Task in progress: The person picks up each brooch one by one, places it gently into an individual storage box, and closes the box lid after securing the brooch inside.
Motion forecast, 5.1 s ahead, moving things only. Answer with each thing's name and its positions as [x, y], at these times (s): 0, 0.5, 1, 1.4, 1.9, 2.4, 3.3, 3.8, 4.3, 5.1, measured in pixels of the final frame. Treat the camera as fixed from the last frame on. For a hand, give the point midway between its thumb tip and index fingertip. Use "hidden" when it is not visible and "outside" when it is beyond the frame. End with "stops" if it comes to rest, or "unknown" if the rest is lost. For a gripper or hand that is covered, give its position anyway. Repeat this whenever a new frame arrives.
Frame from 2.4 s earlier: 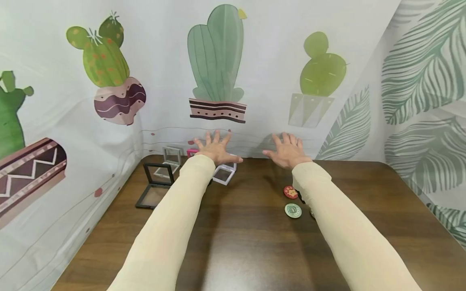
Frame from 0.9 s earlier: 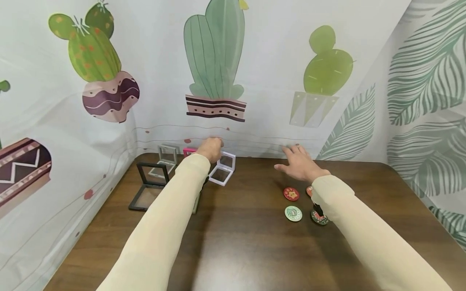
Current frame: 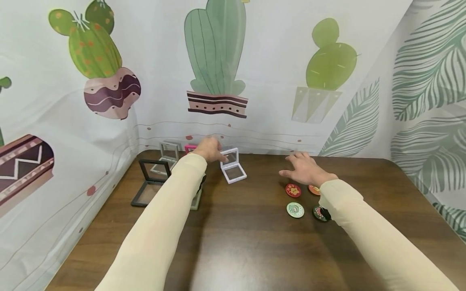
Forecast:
red brooch with yellow star: [293, 190] [293, 190] [292, 188] [291, 187] [279, 181] [269, 175] [256, 165] [251, 165] [250, 166] [244, 164]
left hand: [218, 158] [222, 164] [224, 169] [224, 169] [223, 171] stops
right hand: [278, 165] [283, 183] [286, 190] [287, 188] [275, 183] [265, 177] [251, 167] [246, 167] [246, 169] [239, 165]

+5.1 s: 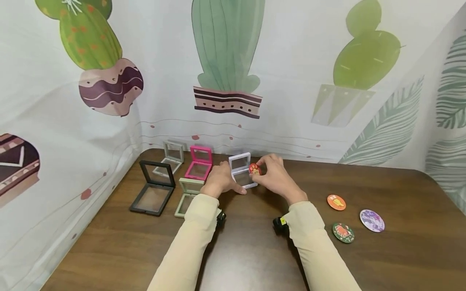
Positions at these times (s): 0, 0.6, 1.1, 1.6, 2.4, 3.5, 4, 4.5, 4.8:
red brooch with yellow star: [255, 170] [248, 167] [248, 170] [245, 174] stops
right hand: [249, 171] [242, 169] [243, 172] [240, 174] [239, 177] [243, 160] [243, 163] [244, 169] [244, 172]

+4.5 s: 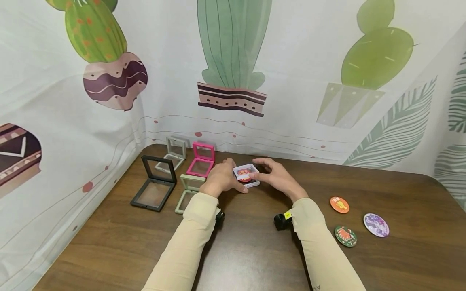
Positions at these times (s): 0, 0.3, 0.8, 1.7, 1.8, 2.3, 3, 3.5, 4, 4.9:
white display box: [246, 175] [246, 175] [247, 176] [247, 178] [247, 178] [247, 177] [247, 177] [247, 177] [252, 177] [271, 174]
red brooch with yellow star: [245, 175] [245, 175] [245, 175] [246, 177] [246, 177] [246, 177] [247, 177] [246, 177] [252, 177] [272, 174]
left hand: [236, 179] [236, 179] [235, 177] [236, 180] [237, 180] [237, 180] [236, 179] [237, 181] [239, 173] [207, 164]
right hand: [247, 168] [246, 170] [246, 172] [245, 174] [245, 175] [245, 175] [243, 174] [244, 174] [250, 173] [269, 171]

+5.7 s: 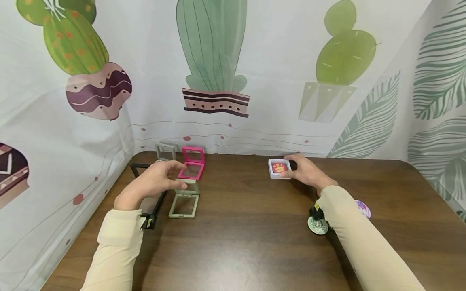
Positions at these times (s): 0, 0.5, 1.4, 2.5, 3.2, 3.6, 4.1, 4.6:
white display box: [280, 168] [289, 168] [312, 167] [328, 170] stops
red brooch with yellow star: [280, 168] [289, 167] [312, 167] [328, 169] stops
olive green display box: [185, 199] [186, 198] [201, 191] [221, 187] stops
left hand: [183, 176] [181, 181] [195, 174] [214, 171] [210, 184] [209, 192] [212, 194] [214, 194]
right hand: [277, 166] [287, 165] [310, 166] [325, 169] [332, 162] [322, 176] [321, 189] [320, 195]

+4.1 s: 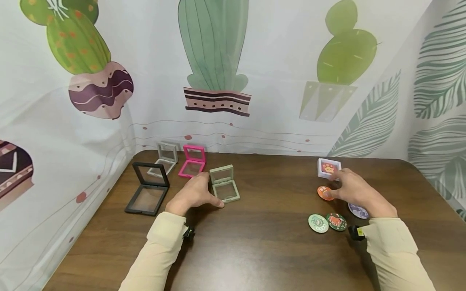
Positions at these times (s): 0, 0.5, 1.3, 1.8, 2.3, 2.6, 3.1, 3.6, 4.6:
orange brooch: [325, 193] [326, 193] [325, 193] [323, 191] [308, 184] [296, 182] [275, 180] [259, 180] [250, 179]
right hand: [321, 187] [320, 193] [318, 195] [316, 194] [301, 185] [289, 182] [268, 181] [253, 181] [244, 181]

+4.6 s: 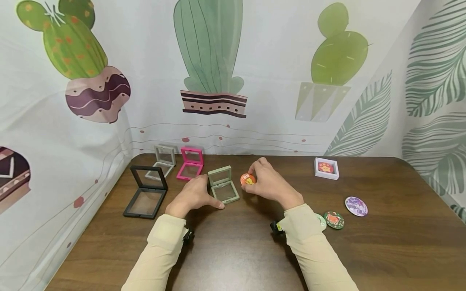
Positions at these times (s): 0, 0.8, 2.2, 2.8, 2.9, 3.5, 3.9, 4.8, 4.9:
orange brooch: [248, 180] [237, 181] [230, 186] [228, 188] stops
right hand: [242, 182] [231, 183] [223, 187] [222, 188] [221, 189] [221, 189] [220, 190] [218, 188] [219, 186]

